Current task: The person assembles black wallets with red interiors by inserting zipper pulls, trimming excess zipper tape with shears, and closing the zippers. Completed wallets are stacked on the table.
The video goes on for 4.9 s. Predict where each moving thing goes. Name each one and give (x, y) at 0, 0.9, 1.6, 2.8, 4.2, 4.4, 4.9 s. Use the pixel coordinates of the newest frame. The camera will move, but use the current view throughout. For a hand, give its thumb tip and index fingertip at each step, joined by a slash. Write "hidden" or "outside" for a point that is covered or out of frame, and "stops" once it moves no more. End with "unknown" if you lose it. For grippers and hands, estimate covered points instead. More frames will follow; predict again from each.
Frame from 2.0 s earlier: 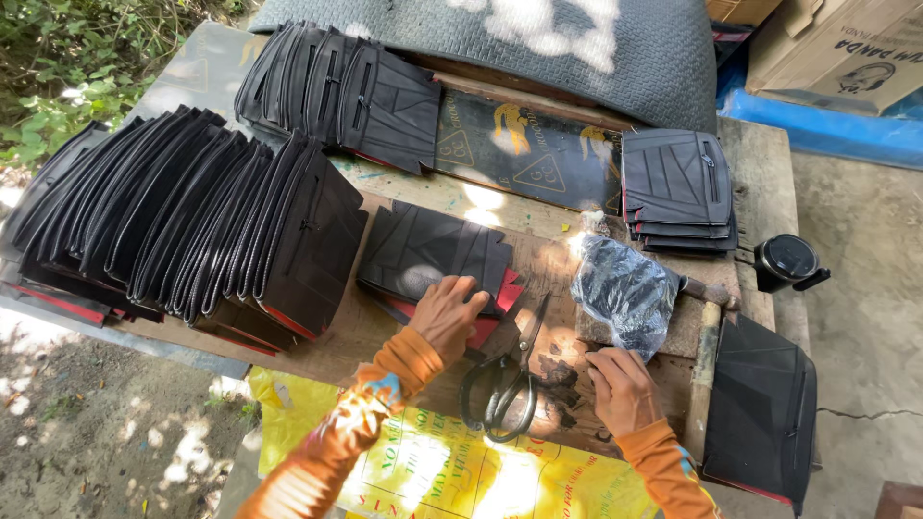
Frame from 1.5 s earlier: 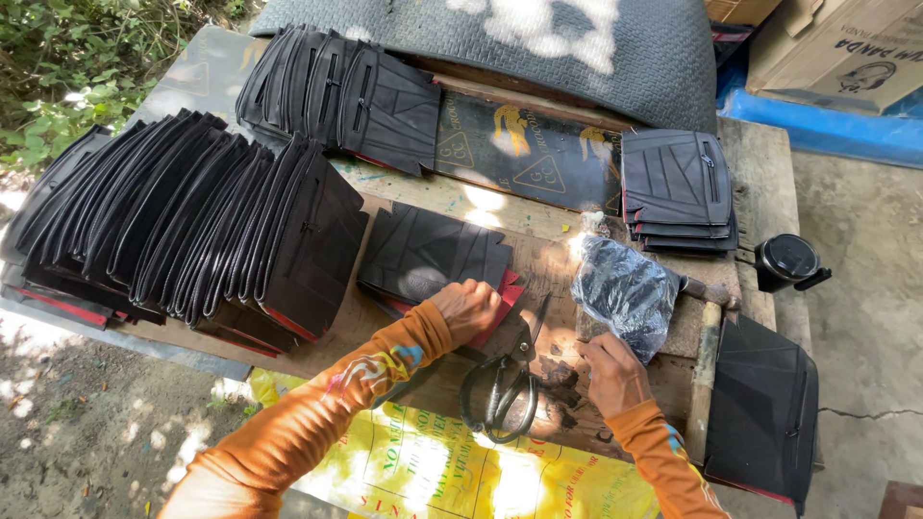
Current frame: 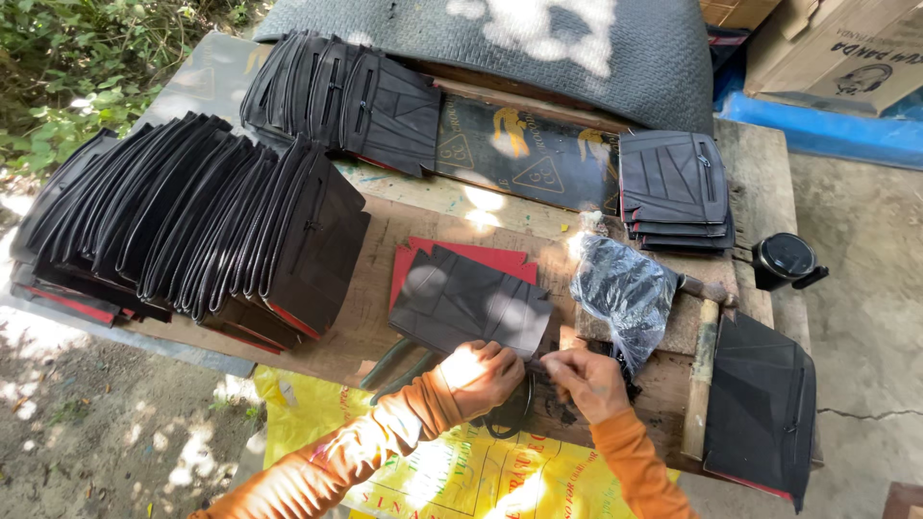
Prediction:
black wallet with red interior: (469, 300) (448, 276) (448, 299) (445, 317) (455, 354) (498, 398) (497, 406)
small black zipper pull: hidden hidden (558, 314) (516, 305) hidden hidden (523, 312)
left hand: (504, 384)/(510, 368) (504, 304)/(509, 303) (502, 310)/(504, 301) (508, 320)/(513, 312) (341, 229)/(359, 230) (472, 303)/(478, 306) (511, 331)/(506, 338)
right hand: (549, 364)/(545, 356) (571, 368)/(566, 353) (582, 317)/(572, 306) (530, 315)/(524, 306) (591, 302)/(587, 279) (554, 317)/(548, 306) (547, 332)/(542, 311)

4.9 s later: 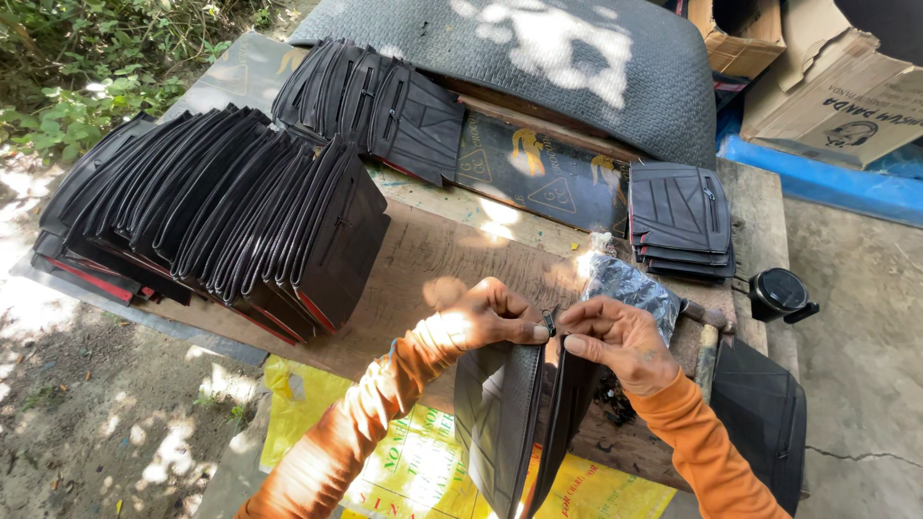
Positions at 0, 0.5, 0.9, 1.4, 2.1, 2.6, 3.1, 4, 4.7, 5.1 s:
black wallet with red interior: (522, 411) (525, 416) (523, 422) (527, 424) (528, 429) (529, 429) (527, 430) (527, 430) (524, 430) (521, 437)
small black zipper pull: (551, 323) (553, 331) (552, 338) (555, 346) (557, 367) (555, 367) (555, 364) (557, 358) (564, 363) (560, 378)
left hand: (542, 338)/(535, 345) (543, 346)/(535, 348) (541, 351)/(537, 353) (542, 356)/(533, 358) (547, 362)/(553, 358) (546, 360)/(553, 356) (549, 359)/(549, 360) (549, 355)/(550, 357) (553, 341)/(560, 346) (558, 333)/(539, 348)
right hand: (574, 343)/(569, 323) (571, 349)/(569, 323) (570, 358)/(570, 326) (567, 361)/(567, 327) (572, 365)/(562, 345) (570, 364)/(560, 345) (567, 364)/(562, 350) (566, 355)/(568, 353) (571, 370)/(575, 353) (568, 376)/(574, 373)

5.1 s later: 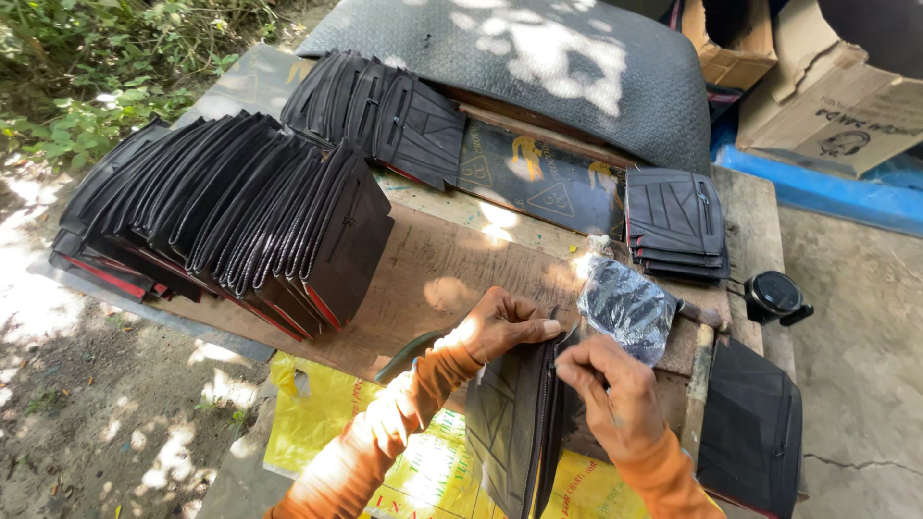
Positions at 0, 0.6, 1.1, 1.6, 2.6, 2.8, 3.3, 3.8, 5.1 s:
black wallet with red interior: (519, 418) (518, 315) (513, 321) (528, 339) (525, 334) (531, 337) (541, 344) (540, 351) (558, 367)
small black zipper pull: (555, 360) (536, 385) (532, 368) hidden hidden hidden hidden hidden hidden
left hand: (554, 321)/(535, 335) (516, 198)/(508, 220) (516, 205)/(514, 222) (524, 229)/(514, 246) (558, 310)/(559, 310) (557, 308)/(559, 309) (555, 306)/(556, 314) (557, 325)/(554, 336) (594, 357)/(589, 358)
right hand: (563, 358)/(569, 356) (547, 371)/(552, 366) (539, 364)/(543, 359) (565, 331)/(563, 326) (571, 327)/(577, 300) (576, 323)/(575, 300) (583, 322)/(579, 311) (571, 337)/(573, 325) (610, 333)/(607, 325)

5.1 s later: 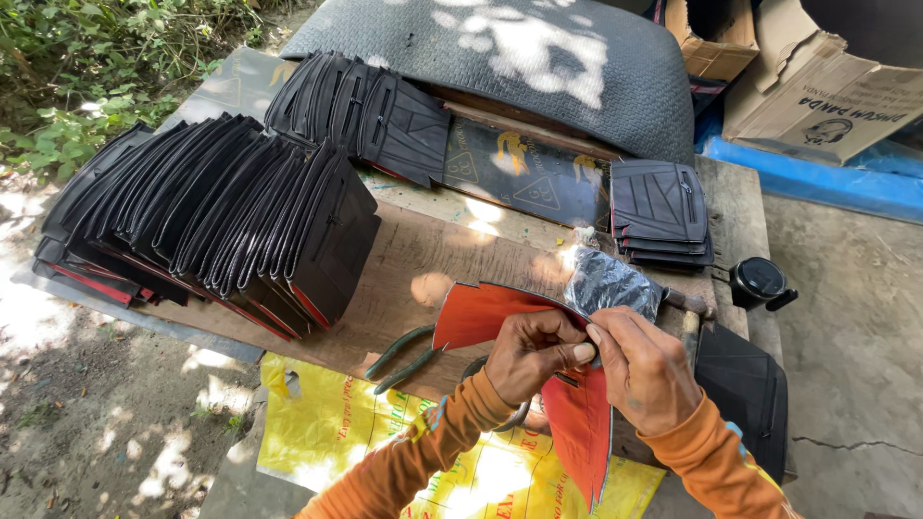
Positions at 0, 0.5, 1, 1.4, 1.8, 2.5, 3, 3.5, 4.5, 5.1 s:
black wallet with red interior: (548, 363) (536, 354) (514, 325) (516, 316) (497, 316) (503, 320) (511, 299) (521, 289) (521, 296) (517, 302)
left hand: (584, 352)/(580, 354) (576, 340)/(567, 344) (555, 311)/(546, 307) (553, 297)/(553, 289) (545, 298)/(549, 283) (526, 291)/(542, 295) (485, 275)/(490, 257) (493, 279)/(498, 268) (506, 290)/(497, 281) (535, 293)/(530, 285)
right hand: (598, 328)/(596, 320) (580, 312)/(584, 308) (580, 293)/(563, 286) (577, 297)/(566, 278) (561, 306)/(558, 283) (544, 287)/(548, 271) (551, 268)/(554, 252) (562, 290)/(567, 268) (561, 292)/(565, 275) (561, 298)/(563, 285)

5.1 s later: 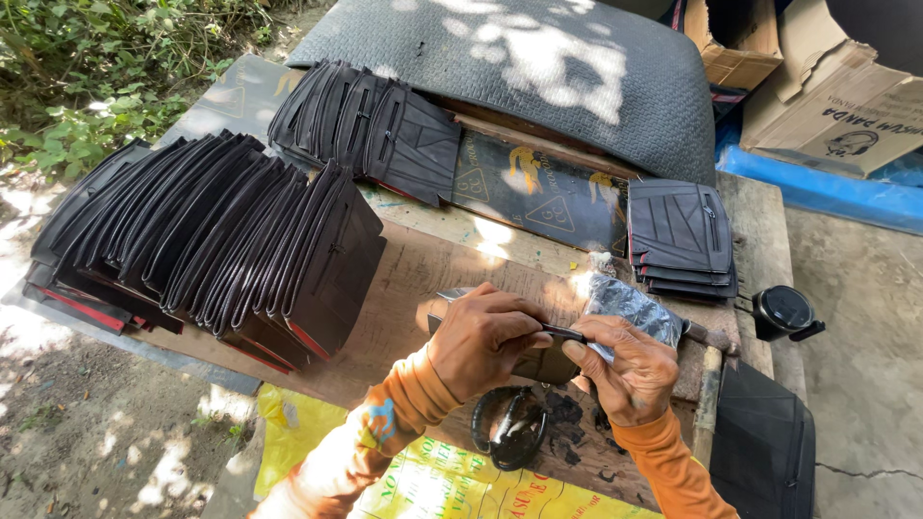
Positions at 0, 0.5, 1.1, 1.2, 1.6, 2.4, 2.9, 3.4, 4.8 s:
black wallet with red interior: (526, 349) (522, 352) (506, 345) (503, 347) (533, 394) (631, 320) (628, 313) (624, 314) (613, 334)
green-handled pliers: (411, 398) (411, 398) (411, 398) (411, 398) (411, 398) (445, 351) (506, 487) (538, 477) (531, 488)
left hand: (546, 342)/(541, 333) (538, 347)/(530, 339) (532, 356)/(515, 346) (543, 368)/(528, 362) outside/(556, 510) (445, 371)/(434, 357) outside/(513, 487) outside/(541, 487) outside/(508, 473)
right hand: (574, 344)/(576, 329) (569, 350)/(567, 339) (578, 362)/(582, 343) (603, 366)/(589, 370) (594, 433)/(564, 416) (633, 374)/(634, 330) (624, 368)/(631, 327) (613, 368)/(622, 346) (612, 401)/(640, 357)

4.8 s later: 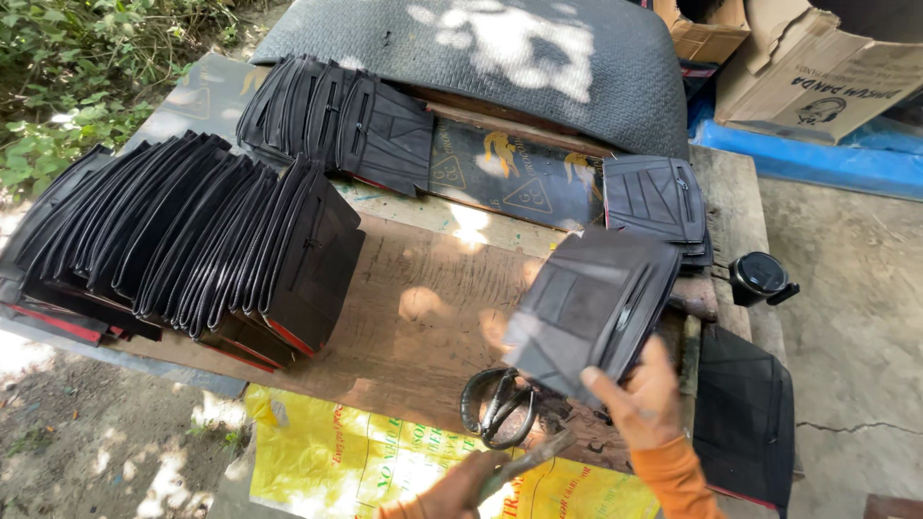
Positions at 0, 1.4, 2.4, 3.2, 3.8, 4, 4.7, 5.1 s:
black wallet with red interior: (594, 310) (567, 399) (537, 392) (573, 321) (498, 294) (506, 291) (501, 307) (476, 297)
green-handled pliers: (519, 464) (373, 392) stops
left hand: (500, 500)/(500, 453) (508, 424)/(534, 378) (524, 347)/(533, 345) (469, 393)/(460, 381) (509, 361)/(519, 352) (492, 356)/(504, 351) (503, 350)/(517, 346) (501, 352)/(511, 340)
right hand: (596, 375)/(622, 331) (585, 337)/(584, 345) (552, 359)/(555, 359) (661, 293)/(647, 300) (576, 344)/(568, 349) (538, 350)/(542, 342) (567, 361)/(562, 349) (560, 363)/(557, 358)

